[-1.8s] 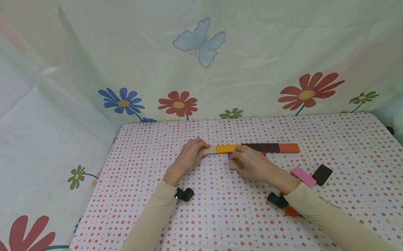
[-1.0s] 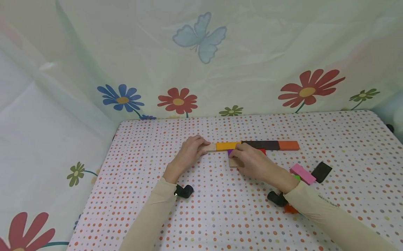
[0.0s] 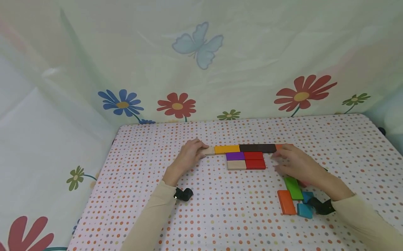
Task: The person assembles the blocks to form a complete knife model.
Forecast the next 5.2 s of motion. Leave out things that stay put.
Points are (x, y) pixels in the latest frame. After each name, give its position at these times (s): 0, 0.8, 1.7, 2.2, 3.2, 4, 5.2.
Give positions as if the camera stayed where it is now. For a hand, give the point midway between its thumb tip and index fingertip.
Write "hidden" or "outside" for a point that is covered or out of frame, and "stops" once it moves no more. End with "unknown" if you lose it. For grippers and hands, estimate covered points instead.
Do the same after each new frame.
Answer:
pink block: (295, 171) (290, 165) (276, 161) (238, 168) (234, 173) (233, 174) (237, 173)
right hand: (282, 164) (287, 164) (279, 163) (244, 171) (241, 175) (241, 175) (293, 187)

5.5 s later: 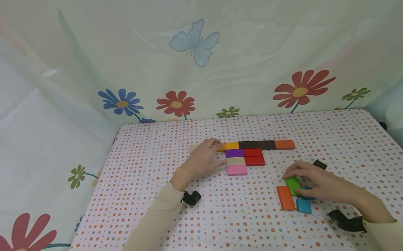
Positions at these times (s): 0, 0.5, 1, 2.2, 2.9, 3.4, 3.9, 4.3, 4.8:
green block: (293, 185) (295, 183) (294, 183) (260, 167) (257, 169) stops
left hand: (234, 154) (249, 163) (249, 163) (249, 163) (249, 163) (248, 163) (256, 162) (266, 164) (266, 163)
right hand: (296, 188) (295, 187) (299, 183) (265, 170) (262, 172) (261, 173) (273, 178) (283, 195) (284, 197)

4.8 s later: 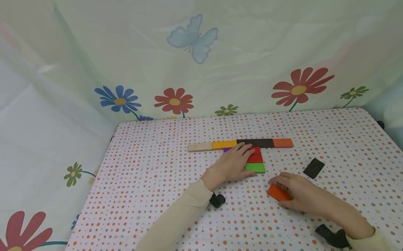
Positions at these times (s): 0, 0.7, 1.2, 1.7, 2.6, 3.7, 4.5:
bright orange block: (279, 194) (275, 157) (269, 149) stops
black block: (314, 168) (314, 168) (314, 168) hidden hidden (313, 170) (281, 161)
right hand: (282, 195) (280, 160) (276, 152) (275, 154) (275, 153) (321, 174) (286, 164)

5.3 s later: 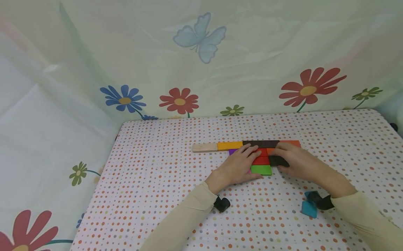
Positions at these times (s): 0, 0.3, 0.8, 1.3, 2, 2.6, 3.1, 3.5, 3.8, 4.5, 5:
small blue block: (311, 195) (311, 195) (311, 195) (311, 195) (316, 186) (301, 158) (293, 152) stops
small turquoise block: (309, 209) (309, 209) (309, 209) (309, 209) (309, 209) (309, 209) (309, 209) (309, 209) (309, 209) (309, 209) (298, 191)
right hand: (283, 163) (283, 163) (283, 165) (313, 191) (319, 192) (309, 161) (301, 154) (301, 154) (302, 154) (308, 201) (306, 199)

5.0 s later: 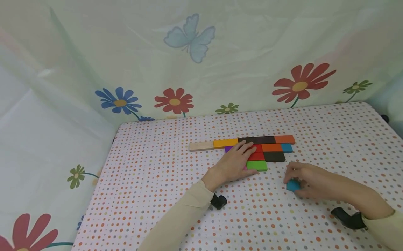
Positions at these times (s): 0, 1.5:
small turquoise block: (293, 185) (273, 165)
right hand: (300, 193) (278, 169)

